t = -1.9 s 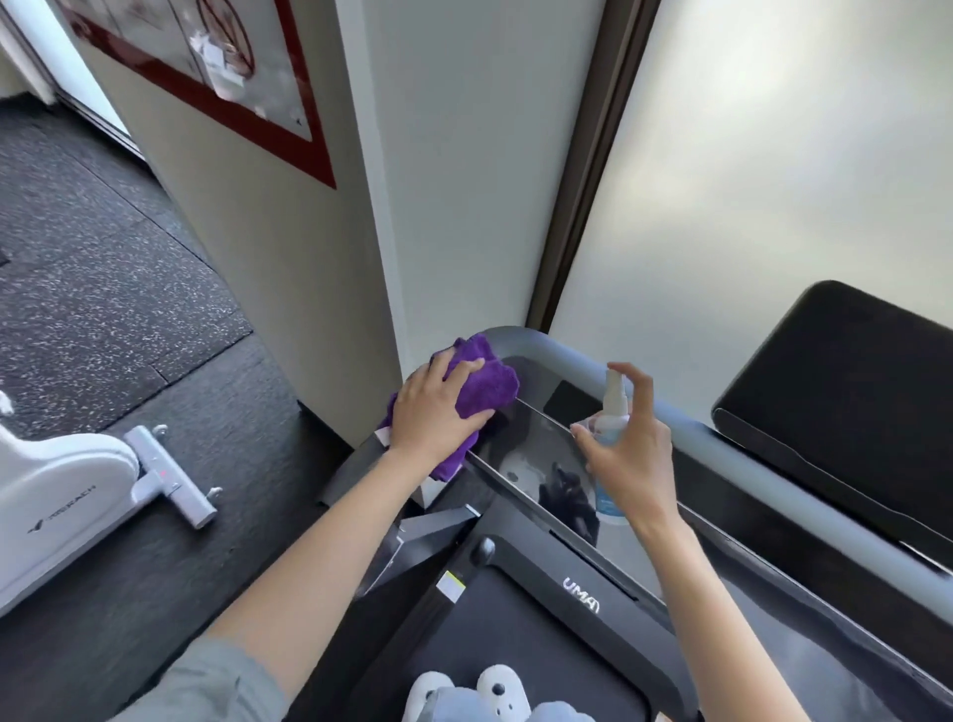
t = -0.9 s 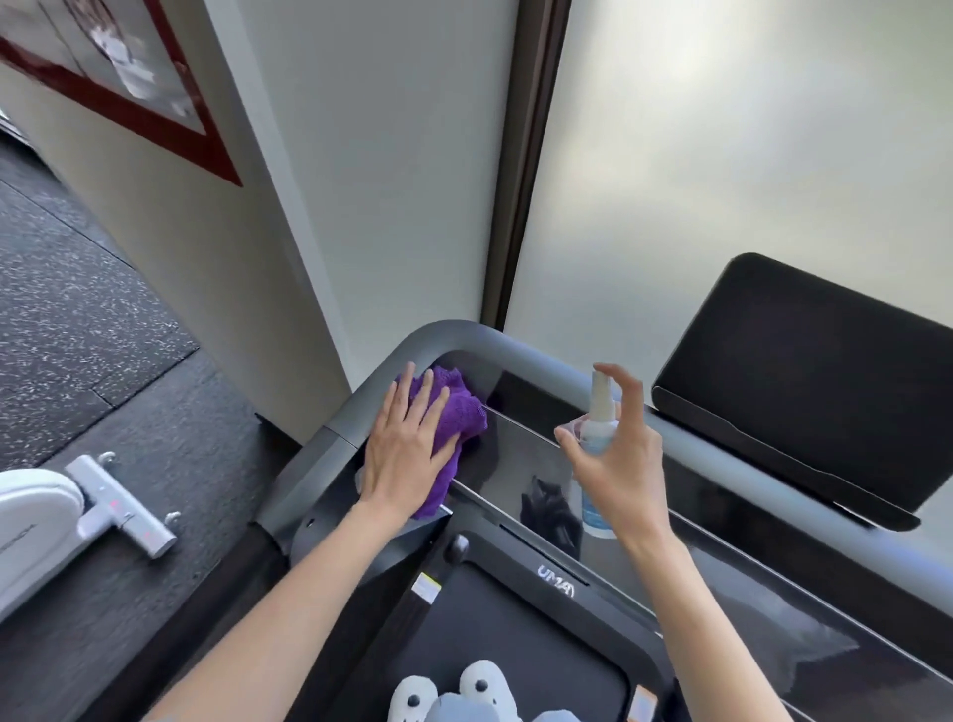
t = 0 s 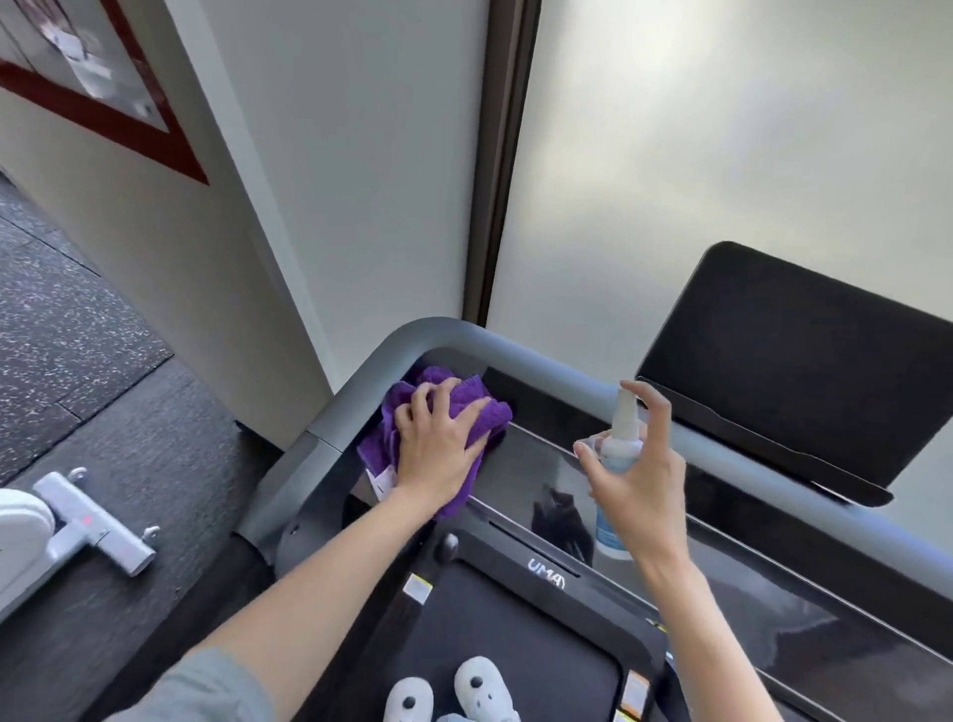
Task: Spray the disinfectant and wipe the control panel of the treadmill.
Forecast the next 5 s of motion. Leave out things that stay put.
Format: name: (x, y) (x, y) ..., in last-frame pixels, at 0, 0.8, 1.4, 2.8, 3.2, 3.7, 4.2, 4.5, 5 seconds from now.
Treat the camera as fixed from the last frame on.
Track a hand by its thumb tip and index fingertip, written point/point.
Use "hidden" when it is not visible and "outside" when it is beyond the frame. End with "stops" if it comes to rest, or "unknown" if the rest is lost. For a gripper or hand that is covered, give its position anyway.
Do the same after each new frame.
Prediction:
purple cloth: (436, 435) (487, 363) (372, 399) (394, 407) (447, 448) (458, 439) (535, 482) (564, 504) (640, 558)
small spray bottle with blue label: (618, 470) (628, 482) (513, 415) (597, 497) (652, 573) (663, 563) (790, 661) (845, 705) outside
left hand: (482, 435)/(477, 404) (528, 335)/(504, 319) (398, 356)/(374, 333) (426, 363)/(409, 336) (482, 410)/(468, 381) (496, 401)/(479, 369) (573, 449)/(557, 412) (611, 472)/(591, 434) (700, 531)/(674, 487)
right hand: (577, 446)/(618, 386) (586, 456)/(623, 396) (477, 404)/(498, 343) (573, 465)/(598, 409) (632, 544)/(656, 485) (653, 548)/(669, 478) (767, 625)/(807, 572) (827, 675)/(876, 610) outside

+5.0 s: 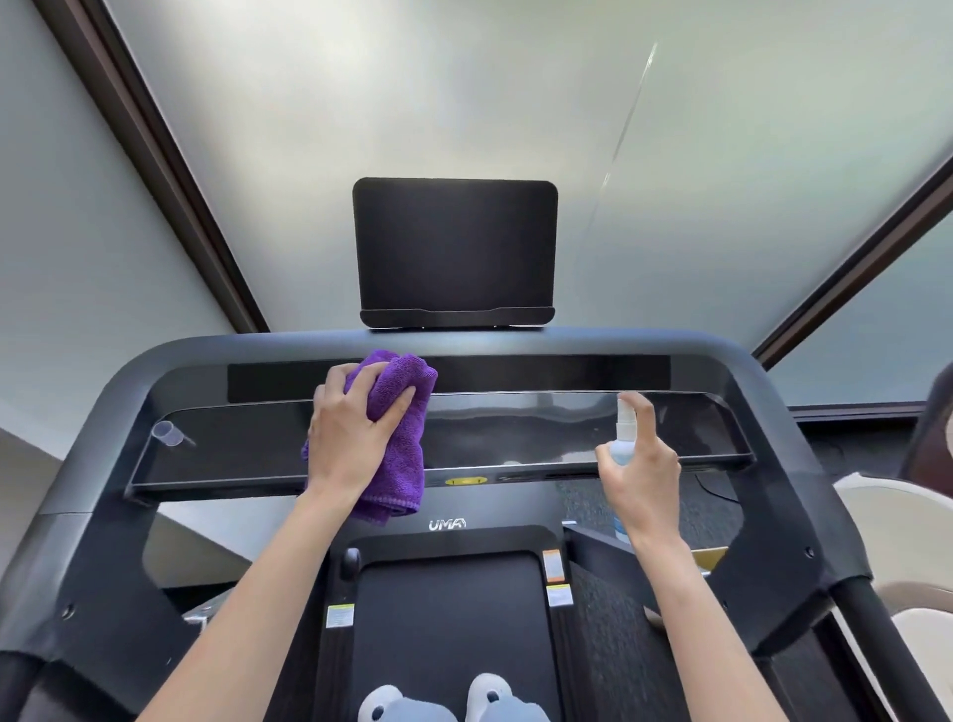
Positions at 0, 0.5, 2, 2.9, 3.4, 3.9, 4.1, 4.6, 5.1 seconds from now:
purple cloth: (384, 433) (431, 433) (313, 434) (290, 446) (281, 411) (271, 399) (294, 423) (278, 406) (357, 431)
small spray bottle with blue label: (624, 463) (677, 469) (492, 414) (399, 432) (420, 437) (406, 418) (410, 415) (415, 416) (433, 410)
left hand: (409, 389)/(388, 372) (459, 391)/(441, 370) (343, 395)/(323, 371) (320, 432)/(294, 400) (301, 386)/(274, 363) (290, 371)/(265, 355) (322, 401)/(295, 380) (291, 372)/(267, 362) (385, 407)/(361, 387)
right hand: (608, 448)/(620, 399) (659, 449)/(681, 404) (470, 399)/(479, 344) (385, 423)/(371, 365) (402, 428)/(389, 367) (387, 407)/(376, 355) (388, 399)/(382, 351) (396, 402)/(389, 353) (409, 396)/(404, 344)

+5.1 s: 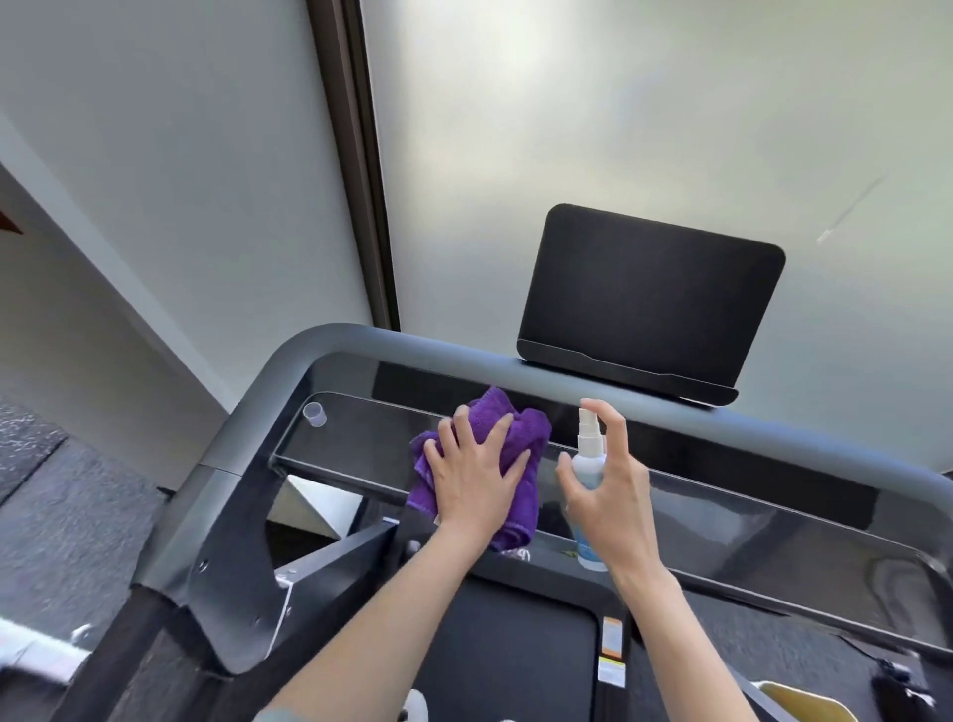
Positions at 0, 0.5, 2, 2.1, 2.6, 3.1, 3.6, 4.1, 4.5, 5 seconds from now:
purple cloth: (485, 466) (455, 441) (583, 493) (588, 500) (623, 507) (636, 472) (620, 470) (814, 515) (869, 549) (851, 575)
small spray bottle with blue label: (590, 485) (587, 495) (711, 514) (723, 521) (777, 569) (795, 567) (847, 580) outside outside outside
left hand: (520, 450)/(499, 420) (490, 426)/(460, 403) (631, 494)/(595, 461) (633, 496)/(602, 469) (669, 508)/(641, 476) (683, 479)/(667, 433) (666, 463)/(635, 417) (879, 520)/(860, 465) (935, 563)/(920, 524) (924, 599)/(910, 570)
right hand: (562, 457)/(577, 403) (563, 466)/(576, 413) (678, 478)/(713, 432) (690, 484)/(725, 436) (746, 528)/(786, 481) (772, 525)/(816, 481) (819, 535)/(866, 490) outside outside outside

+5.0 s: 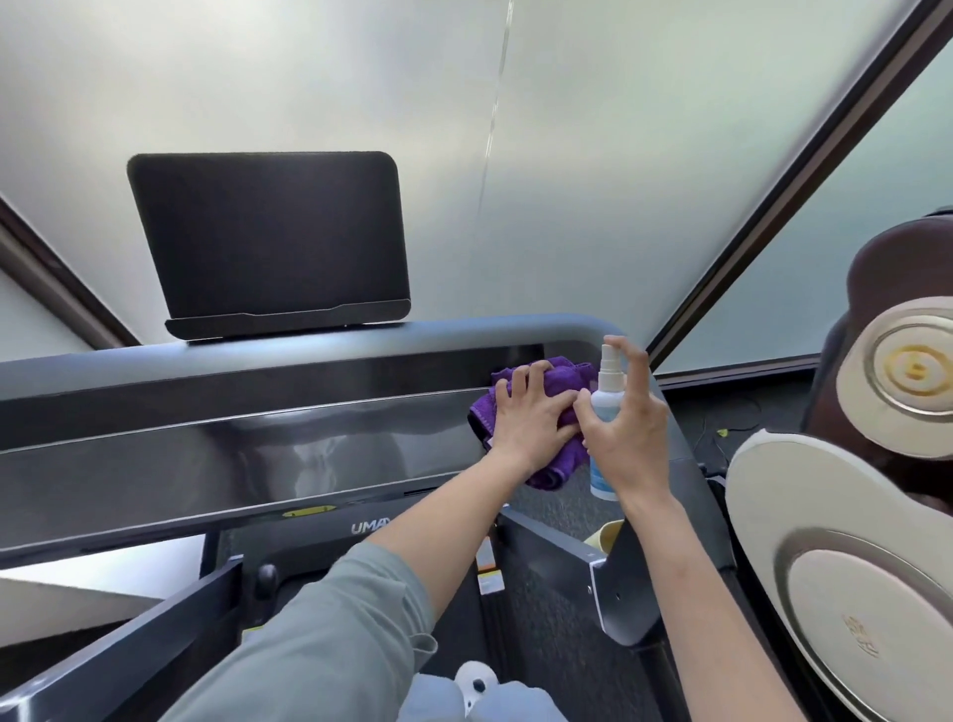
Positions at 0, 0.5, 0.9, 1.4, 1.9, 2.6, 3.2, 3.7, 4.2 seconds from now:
purple cloth: (536, 420) (489, 423) (394, 438) (450, 412) (537, 400) (380, 443) (512, 400) (466, 424) (545, 409)
small spray bottle with blue label: (608, 418) (591, 426) (571, 428) (602, 421) (641, 409) (583, 420) (667, 439) (659, 469) (666, 479)
left hand: (578, 415)/(573, 398) (528, 418)/(521, 395) (432, 429)/(426, 401) (501, 407)/(480, 374) (590, 406)/(569, 368) (425, 442)/(406, 400) (559, 402)/(543, 365) (507, 427)/(497, 387) (593, 416)/(578, 375)
right hand: (584, 390)/(605, 344) (569, 398)/(589, 352) (553, 403)/(571, 356) (584, 397)/(604, 353) (622, 383)/(645, 339) (564, 393)/(585, 347) (648, 410)/(679, 370) (637, 446)/(678, 390) (646, 460)/(684, 405)

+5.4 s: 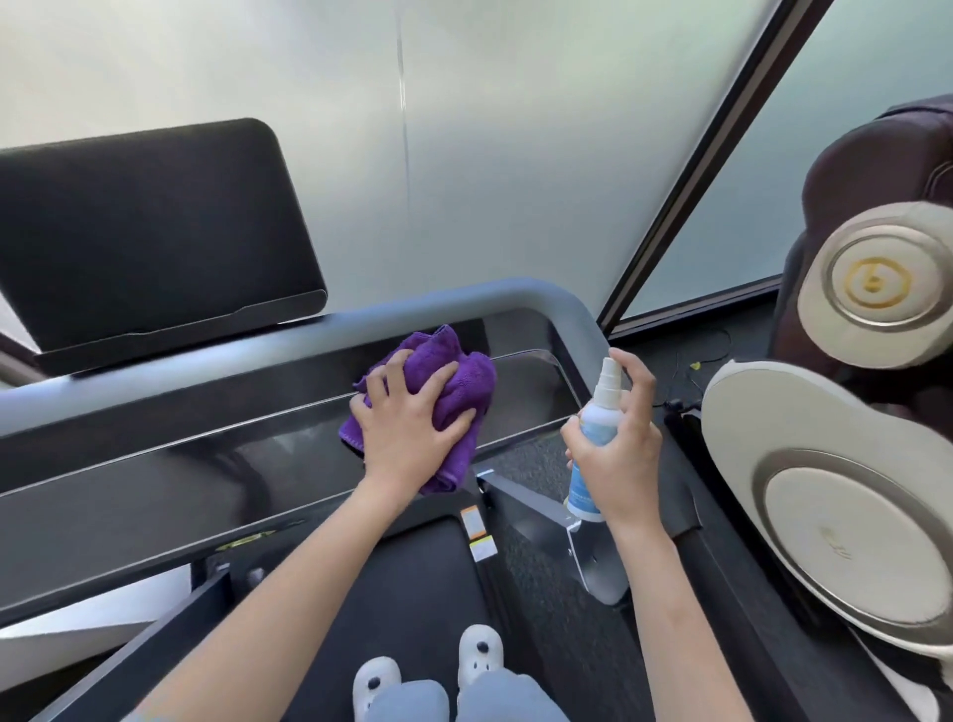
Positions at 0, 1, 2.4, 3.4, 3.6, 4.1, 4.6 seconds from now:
purple cloth: (423, 408) (296, 432) (47, 484) (304, 438) (348, 433) (143, 479) (124, 488)
small spray bottle with blue label: (597, 436) (534, 428) (266, 451) (376, 426) (398, 400) (265, 364) (228, 310)
left hand: (468, 408)/(447, 368) (350, 410)/(313, 381) (99, 461)/(65, 422) (353, 415)/(323, 384) (394, 414)/(369, 378) (185, 452)/(153, 418) (171, 469)/(146, 429)
right hand: (575, 422)/(602, 357) (514, 411)/(535, 348) (246, 438)/(236, 363) (355, 410)/(355, 339) (371, 382)/(376, 312) (254, 348)/(222, 265) (217, 284)/(203, 212)

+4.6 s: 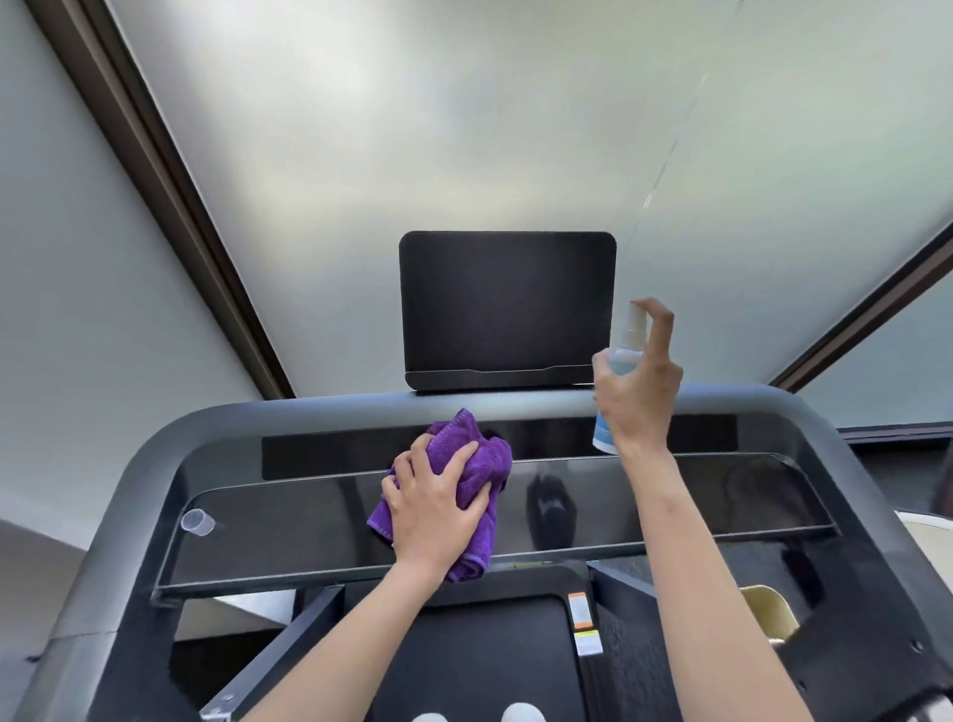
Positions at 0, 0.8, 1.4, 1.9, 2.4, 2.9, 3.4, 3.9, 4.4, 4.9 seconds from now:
purple cloth: (447, 491) (393, 499) (480, 470) (440, 284) (438, 288) (469, 336) (526, 304) (561, 294) (573, 277) (564, 327)
small spray bottle with blue label: (621, 375) (579, 397) (606, 425) (615, 416) (605, 397) (624, 378) (654, 391) (653, 413) (663, 409) (661, 403)
left hand: (485, 485)/(468, 448) (430, 483)/(413, 452) (517, 465)/(502, 421) (488, 287)/(456, 243) (464, 287)/(451, 247) (498, 340)/(488, 311) (548, 316)/(543, 278) (587, 306)/(590, 267) (596, 278)/(594, 243) (584, 340)/(584, 306)
right hand: (614, 354)/(634, 304) (557, 379)/(569, 319) (581, 405)/(597, 347) (593, 398)/(608, 341) (583, 381)/(600, 322) (595, 352)/(632, 307) (631, 373)/(687, 329) (632, 400)/(676, 352) (639, 395)/(688, 347) (639, 388)/(686, 338)

